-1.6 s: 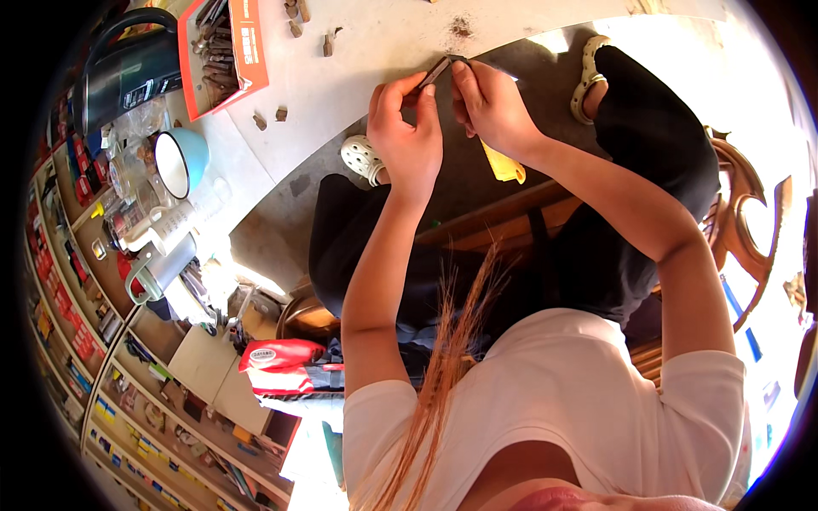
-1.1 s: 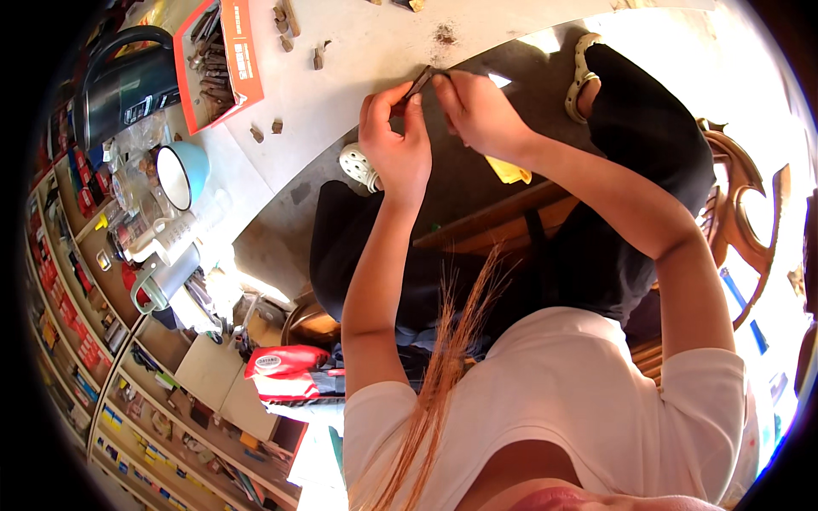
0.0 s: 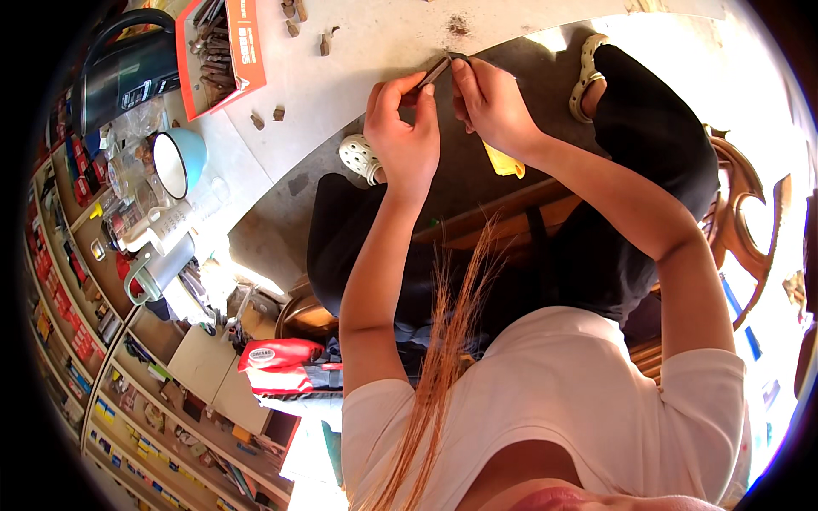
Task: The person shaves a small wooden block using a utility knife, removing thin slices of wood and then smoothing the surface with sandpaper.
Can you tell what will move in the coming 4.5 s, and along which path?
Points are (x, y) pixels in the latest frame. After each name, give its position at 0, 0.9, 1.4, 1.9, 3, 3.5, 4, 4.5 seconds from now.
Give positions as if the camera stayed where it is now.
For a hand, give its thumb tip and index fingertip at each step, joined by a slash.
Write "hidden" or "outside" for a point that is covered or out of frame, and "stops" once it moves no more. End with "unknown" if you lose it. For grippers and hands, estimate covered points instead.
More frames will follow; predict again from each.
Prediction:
yellow utility knife: (497, 157) (500, 161) (498, 161) (499, 163) (500, 163) (497, 160) (505, 177) (506, 165)
right hand: (454, 61)/(460, 96) (451, 68)/(458, 96) (452, 67)/(461, 93) (449, 70)/(458, 94) (454, 65)/(463, 90) (454, 64)/(462, 94) (438, 90)/(451, 104) (447, 73)/(459, 92)

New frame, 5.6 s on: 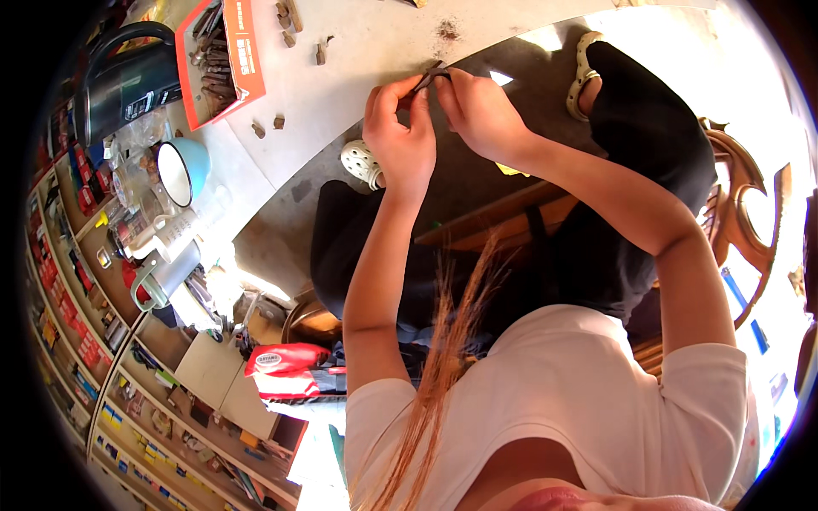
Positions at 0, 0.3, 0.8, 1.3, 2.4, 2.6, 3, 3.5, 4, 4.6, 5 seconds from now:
small dark wooden block: (426, 75) (425, 75) (424, 74) (413, 65) (408, 58) (423, 72) (419, 81) (448, 85) (458, 80) (450, 88) (437, 85)
yellow utility knife: (506, 169) (504, 174) (505, 175) (493, 158) (524, 131) (538, 107) (481, 49) (481, 95) (476, 96) (472, 86) (480, 98)
left hand: (422, 91)/(419, 80) (421, 90)/(419, 79) (419, 91)/(416, 79) (405, 72)/(398, 63) (427, 69)/(422, 42) (446, 92)/(436, 56) (416, 92)/(429, 40) (437, 99)/(452, 51) (450, 107)/(469, 59) (441, 103)/(459, 53) (430, 106)/(456, 56)
right hand: (438, 81)/(452, 98) (436, 86)/(450, 100) (434, 90)/(450, 104) (448, 81)/(448, 102) (482, 65)/(476, 100) (518, 36)/(484, 77) (502, 64)/(472, 63) (497, 107)/(485, 87) (482, 116)/(475, 87) (485, 105)/(482, 85) (487, 117)/(474, 82)

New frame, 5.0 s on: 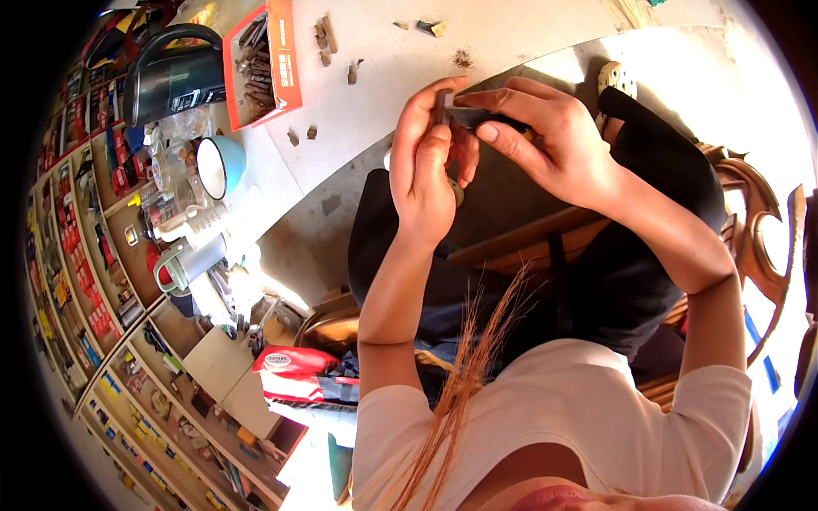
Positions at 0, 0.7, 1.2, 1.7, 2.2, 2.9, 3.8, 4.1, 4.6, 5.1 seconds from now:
right hand: (483, 134)/(475, 105) (479, 138)/(468, 105) (473, 135)/(460, 107) (473, 136)/(460, 113) (477, 131)/(461, 105) (475, 138)/(462, 115) (478, 137)/(466, 114) (476, 143)/(466, 119) (476, 139)/(464, 116) (483, 137)/(470, 106)

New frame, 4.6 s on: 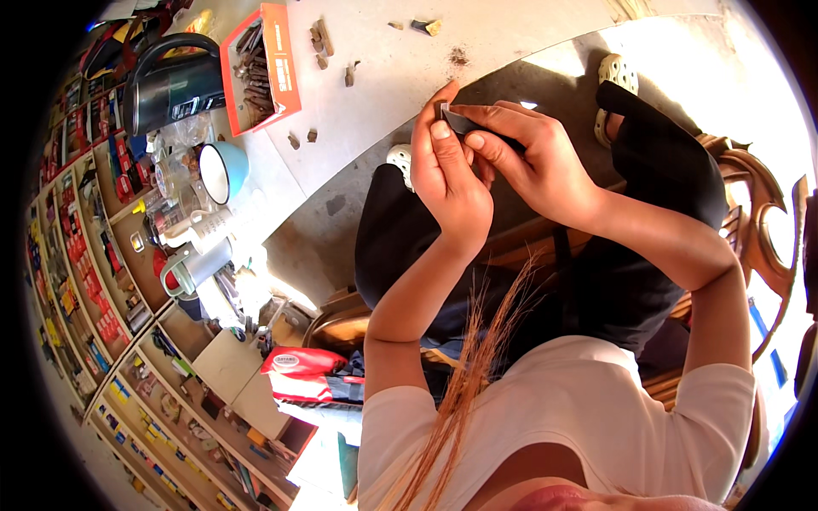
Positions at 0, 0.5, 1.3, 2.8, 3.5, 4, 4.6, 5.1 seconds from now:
small dark wooden block: (441, 111) (439, 113) (445, 117) (459, 96) (463, 107) (468, 107) (457, 102) (463, 100)
yellow utility knife: (464, 125) (472, 120) (508, 117) (531, 150) (545, 180) (560, 192) (471, 91) (475, 109)
left hand: (435, 120)/(454, 88) (430, 124)/(449, 88) (421, 112)/(454, 109) (446, 121)/(456, 67) (455, 127)/(468, 71) (460, 136)/(474, 74) (449, 123)/(458, 69) (463, 125)/(458, 69)
right hand: (473, 138)/(460, 115) (480, 135)/(466, 104) (471, 120)/(475, 86) (500, 66)/(491, 111) (484, 84)/(493, 133) (485, 89)/(495, 122) (478, 100)/(484, 129) (477, 119)/(491, 135)

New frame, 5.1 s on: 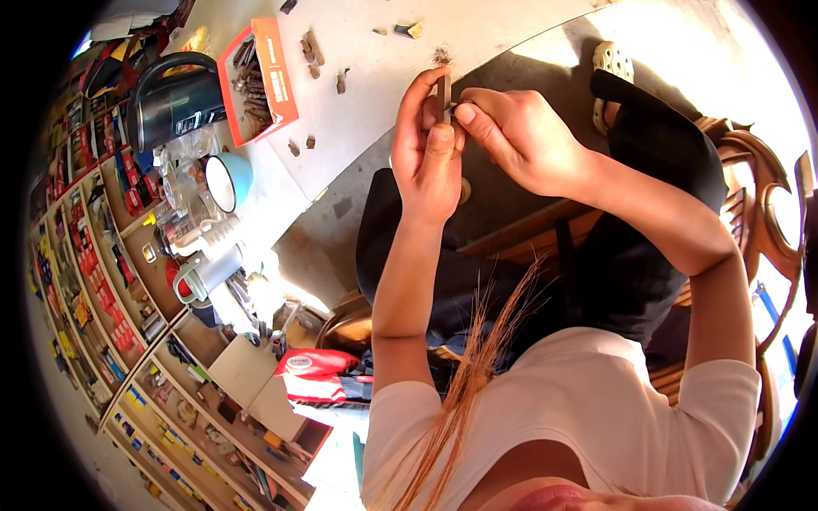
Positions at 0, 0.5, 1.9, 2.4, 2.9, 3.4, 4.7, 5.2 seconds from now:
small dark wooden block: (444, 98) (454, 101) (439, 101) (440, 102) (439, 101) (429, 92) stops
yellow utility knife: (456, 106) (460, 103) (458, 109) (458, 110) (458, 110) (457, 112) (458, 125) (458, 120)
left hand: (443, 122)/(438, 69) (445, 128)/(445, 69) (437, 132)/(432, 69) (436, 132)/(432, 72) (435, 131)/(434, 71) (424, 126)/(418, 62) (425, 120)/(412, 58) (423, 116)/(417, 57)
right hand: (457, 115)/(475, 129) (461, 113)/(470, 134) (459, 117)/(471, 131) (459, 120)/(471, 128) (458, 120)/(470, 127) (460, 121)/(462, 123) (453, 144)/(438, 116) (453, 139)/(439, 114)

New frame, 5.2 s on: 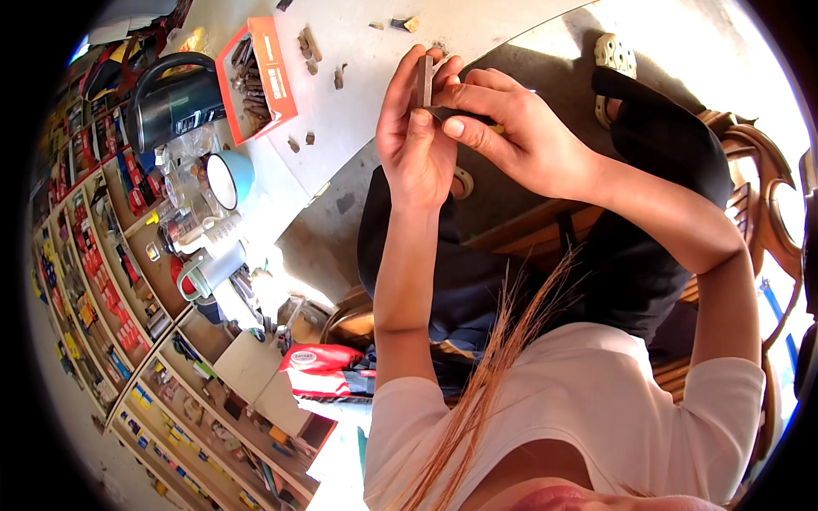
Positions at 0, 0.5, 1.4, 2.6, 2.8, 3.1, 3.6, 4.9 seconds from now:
yellow utility knife: (454, 114) (453, 111) (455, 117) (444, 112) (441, 93) (442, 84) (435, 102) (436, 118)
right hand: (448, 133)/(434, 108) (447, 130)/(432, 110) (450, 134)/(431, 114) (445, 127)/(433, 109) (447, 111)/(436, 100) (448, 103)/(440, 93) (441, 112)/(433, 98) (434, 138)/(428, 117)

